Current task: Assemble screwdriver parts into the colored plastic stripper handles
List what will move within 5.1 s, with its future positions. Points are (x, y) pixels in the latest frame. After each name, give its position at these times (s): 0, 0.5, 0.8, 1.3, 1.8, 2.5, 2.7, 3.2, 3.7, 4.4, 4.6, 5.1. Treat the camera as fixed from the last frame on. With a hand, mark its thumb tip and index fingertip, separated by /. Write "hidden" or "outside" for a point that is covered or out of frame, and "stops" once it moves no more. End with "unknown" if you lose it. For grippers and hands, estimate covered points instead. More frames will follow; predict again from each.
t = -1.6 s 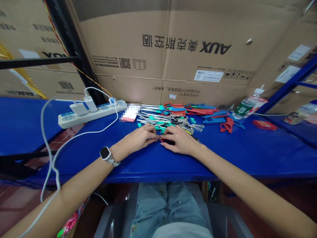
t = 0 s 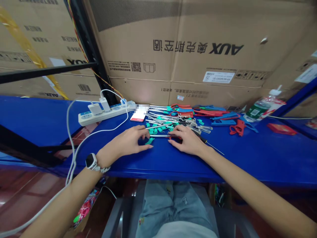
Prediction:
red handle shell with metal shaft: (171, 139) (182, 140) (184, 141) (184, 141) (184, 141) (184, 141) (181, 140) (181, 140) (181, 141) (183, 141) (180, 141) (178, 142)
green plastic trigger: (150, 141) (172, 137) (182, 133) (180, 130) (180, 129) (178, 133) (174, 137) (176, 138) (178, 139) (179, 139) (179, 138) hidden
left hand: (153, 144)/(149, 140) (170, 140)/(168, 141) (186, 132)/(181, 134) (183, 135)/(182, 127) (185, 132)/(184, 129) (175, 132)/(179, 132) (173, 135)/(175, 136) (173, 136)/(173, 137) (175, 136)/(176, 138) (177, 137)/(177, 138) (177, 138)/(177, 137) (176, 142)/(174, 143)
right hand: (169, 140)/(168, 136) (181, 138)/(177, 137) (185, 129)/(184, 129) (182, 124)/(183, 127) (185, 128)/(186, 129) (186, 132)/(186, 133) (184, 137)/(184, 135) (183, 138)/(182, 137) (183, 137)/(183, 138) (184, 136)/(181, 136) (177, 140)/(179, 139) (179, 139)/(178, 140)

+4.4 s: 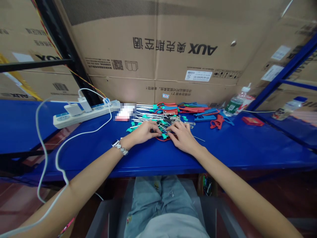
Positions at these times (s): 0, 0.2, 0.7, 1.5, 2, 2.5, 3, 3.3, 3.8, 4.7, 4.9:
left hand: (161, 134)/(161, 136) (161, 135)/(161, 134) (160, 139)/(158, 140) (159, 139)/(157, 141) (159, 139)/(157, 141) (166, 141)/(164, 133) (166, 141)/(165, 136) (163, 140)/(164, 134) (164, 139)/(166, 132) (153, 115)/(154, 117) (144, 115)/(145, 117)
right hand: (167, 133)/(166, 133) (161, 137)/(163, 136) (163, 136)/(162, 137) (163, 134)/(163, 135) (162, 136)/(163, 137) (166, 137)/(164, 133) (172, 138)/(169, 137) (169, 139)/(165, 137) (169, 138)/(165, 135) (166, 119)/(164, 122) (164, 121)/(162, 124)

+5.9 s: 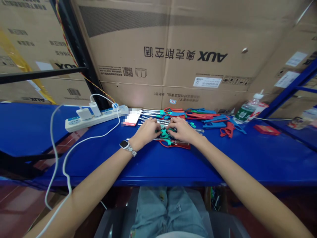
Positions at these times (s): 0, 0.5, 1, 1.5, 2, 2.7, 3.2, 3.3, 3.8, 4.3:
left hand: (160, 132)/(159, 132) (160, 129)/(160, 131) (160, 130)/(158, 132) (168, 125)/(167, 127) (173, 123)/(172, 125) (173, 147)/(172, 144) (171, 130)/(170, 132) (170, 126)/(170, 127) (159, 122)/(158, 124) (153, 134)/(152, 134)
right hand: (168, 131)/(166, 131) (168, 130)/(165, 129) (168, 131)/(167, 131) (188, 125)/(187, 129) (186, 128)/(185, 130) (181, 141)/(184, 144) (184, 132)/(187, 136) (185, 129)/(188, 133) (181, 131)/(183, 134) (170, 130)/(171, 133)

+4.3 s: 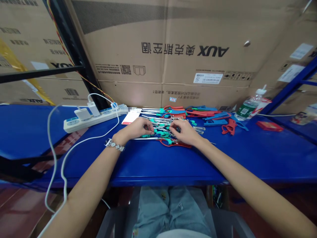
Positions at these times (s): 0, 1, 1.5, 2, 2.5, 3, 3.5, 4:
red handle cover half: hidden hidden (178, 114) (176, 112) (176, 108) (181, 136) (177, 140) (176, 140)
left hand: (153, 133)/(152, 133) (159, 128)/(158, 130) (167, 126)/(166, 128) (165, 116)/(166, 115) (166, 110)/(166, 109) (169, 139)/(168, 135) (166, 149)/(166, 137) (167, 145)/(166, 139)
right hand: (170, 128)/(172, 131) (174, 128)/(174, 132) (182, 127)/(182, 130) (181, 115)/(178, 113) (183, 110)/(179, 110) (179, 139)/(176, 132) (177, 145)/(175, 138) (175, 145)/(173, 139)

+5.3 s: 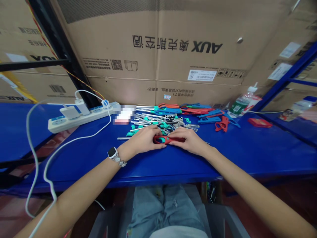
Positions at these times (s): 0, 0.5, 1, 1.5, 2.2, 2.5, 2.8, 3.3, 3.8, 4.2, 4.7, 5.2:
red handle shell with metal shaft: (167, 141) (167, 141) (169, 141) (169, 141) (169, 142) (169, 142) (167, 145) (160, 140) (156, 128) (154, 130) (121, 130) (111, 123)
red handle cover half: (169, 139) (168, 140) (170, 140) (171, 140) (170, 140) (170, 141) (169, 145) (160, 139) (157, 127) (155, 134) (117, 135) (109, 128)
left hand: (166, 146)/(160, 140) (167, 146)/(160, 141) (166, 146)/(162, 141) (167, 147)/(162, 139) (167, 147)/(163, 141) (166, 148)/(162, 141) (164, 151)/(164, 142) (162, 143)/(157, 124) (163, 122)/(163, 132) (158, 113)/(157, 120) (132, 113)/(124, 120) (113, 101)/(110, 111)
right hand: (169, 143)/(164, 140) (171, 142)/(164, 141) (171, 143)/(167, 139) (172, 144)/(170, 140) (172, 144)/(170, 141) (172, 145)/(172, 142) (169, 149)/(169, 143) (162, 140)/(166, 141) (161, 130)/(161, 136) (160, 130)/(160, 140) (117, 161)/(126, 149) (110, 154)/(124, 142)

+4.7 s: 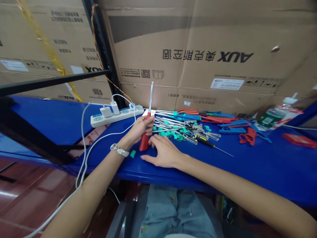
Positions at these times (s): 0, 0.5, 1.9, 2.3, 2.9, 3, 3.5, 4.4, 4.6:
red handle shell with metal shaft: (147, 130) (138, 123) (171, 127) stops
red handle cover half: (146, 134) (139, 127) hidden hidden hidden hidden (139, 133) (139, 133) (142, 133)
small green plastic collar: hidden hidden (207, 121) (204, 125) (204, 123) (206, 122) (207, 122) (200, 123) (193, 126)
left hand: (158, 116)/(150, 121) (143, 104)/(139, 113) (171, 129)/(169, 132) (171, 131)/(169, 132) (171, 130)/(169, 131) (171, 129)/(168, 131) (172, 130)/(169, 132) stops
right hand: (142, 157)/(149, 147) (136, 150)/(147, 141) (203, 121)/(204, 122) (197, 128)/(198, 127) (202, 123)/(196, 121) (204, 122)/(200, 122) (199, 125)/(201, 125) (203, 122)/(202, 124) (196, 124)/(196, 127)

